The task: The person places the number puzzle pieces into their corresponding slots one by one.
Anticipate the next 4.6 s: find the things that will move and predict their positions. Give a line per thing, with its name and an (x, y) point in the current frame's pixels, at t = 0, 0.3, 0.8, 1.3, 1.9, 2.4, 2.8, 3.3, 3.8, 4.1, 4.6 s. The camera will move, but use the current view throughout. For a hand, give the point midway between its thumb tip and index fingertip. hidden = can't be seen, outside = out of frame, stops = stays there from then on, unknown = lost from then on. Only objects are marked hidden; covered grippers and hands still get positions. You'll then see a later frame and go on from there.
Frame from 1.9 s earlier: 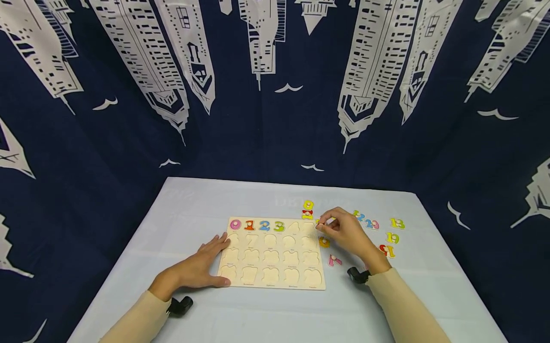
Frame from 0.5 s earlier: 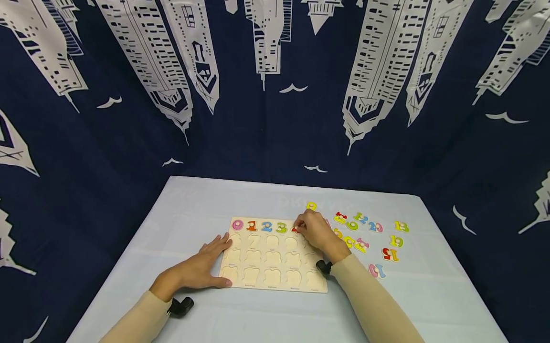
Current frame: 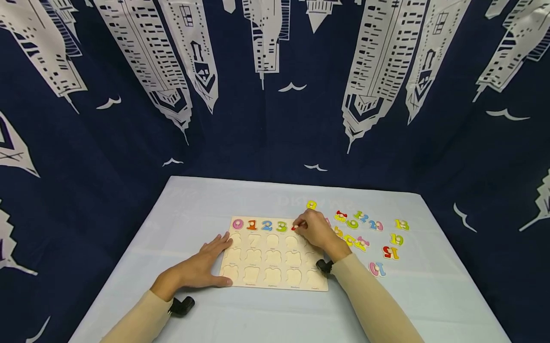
yellow number 5 piece: (349, 241) (348, 241) (347, 241) (345, 241) (341, 234) (328, 228) (308, 228) stops
right hand: (300, 228) (313, 226) (348, 235) (354, 241) (349, 235) (335, 228) (316, 228) (316, 228) (325, 232) (332, 243) (331, 243)

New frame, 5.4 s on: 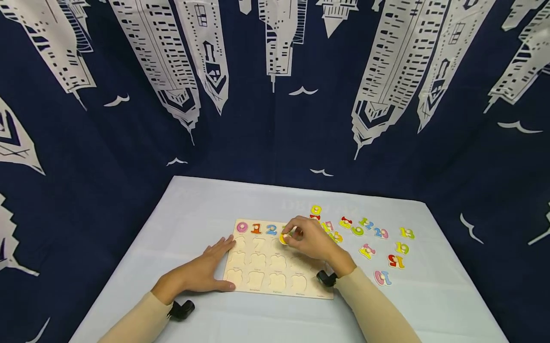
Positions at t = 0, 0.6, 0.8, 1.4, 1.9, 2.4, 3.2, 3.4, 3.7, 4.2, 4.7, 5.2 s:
orange-yellow number 6 piece: (284, 238) (240, 244) stops
right hand: (290, 238) (248, 242) (246, 242) (244, 242) (244, 242) (244, 242) (282, 231) (297, 230) (314, 230) (344, 233) (347, 269) (341, 259)

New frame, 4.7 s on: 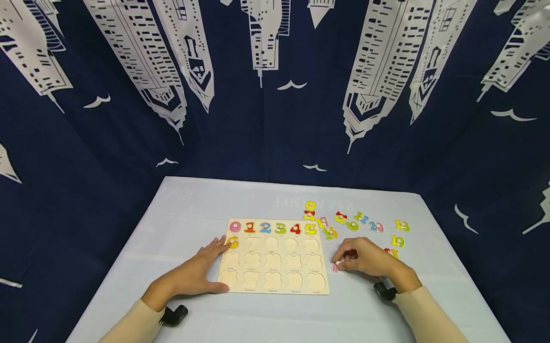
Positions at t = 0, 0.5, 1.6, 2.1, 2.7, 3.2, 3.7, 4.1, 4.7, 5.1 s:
pink number 7 piece: (337, 266) (331, 257) (250, 242) stops
yellow number 8 piece: (310, 205) (310, 205) (310, 205) (310, 205) (310, 205) (309, 206) (307, 205) (294, 216) (274, 242) (269, 244)
right hand: (342, 265) (335, 256) (259, 242) (259, 241) (303, 208) (316, 205) (314, 203) (301, 216) (281, 240) (276, 244)

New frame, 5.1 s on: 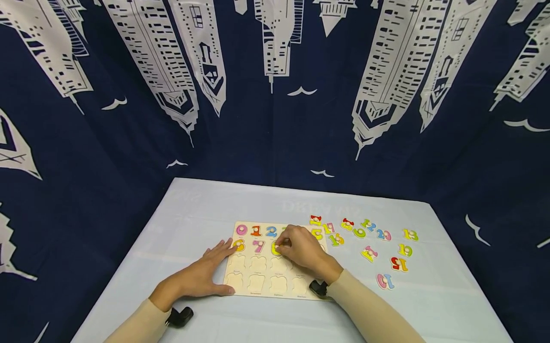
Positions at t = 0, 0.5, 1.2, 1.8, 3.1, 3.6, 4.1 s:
green number 9 piece: (359, 232) (359, 232) (359, 232) (359, 232) (295, 248) stops
right hand: (282, 248) (283, 247) (331, 228) (365, 233) (303, 248) stops

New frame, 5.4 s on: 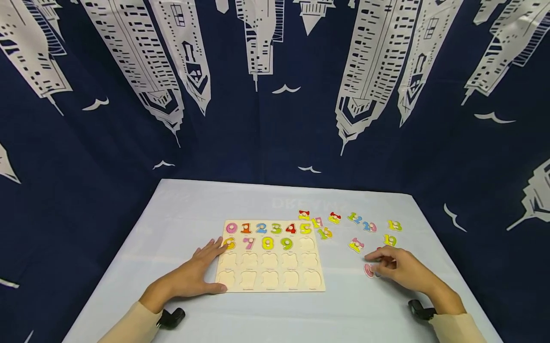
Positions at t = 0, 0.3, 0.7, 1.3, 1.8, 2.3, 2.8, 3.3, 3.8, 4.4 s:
blue and pink number 10 piece: (370, 270) (371, 270) (368, 271) (364, 273) (326, 253) (304, 244) stops
right hand: (373, 265) (376, 270) (372, 272) (368, 270) (333, 253) (312, 244) (312, 245) (330, 240) (332, 233) (309, 214)

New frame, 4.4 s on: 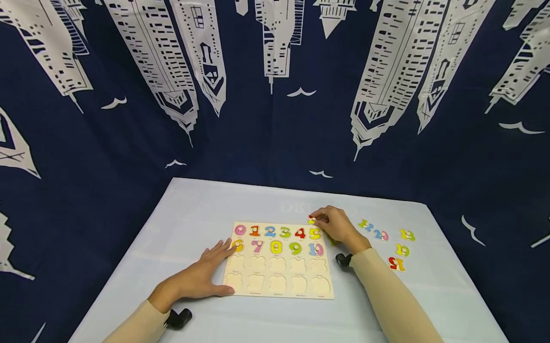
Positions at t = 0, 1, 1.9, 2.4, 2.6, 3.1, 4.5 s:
yellow and red number 11 piece: (313, 220) (278, 238) (235, 261) stops
right hand: (320, 219) (286, 237) (243, 262) (247, 262) (264, 260) (326, 246) (367, 224)

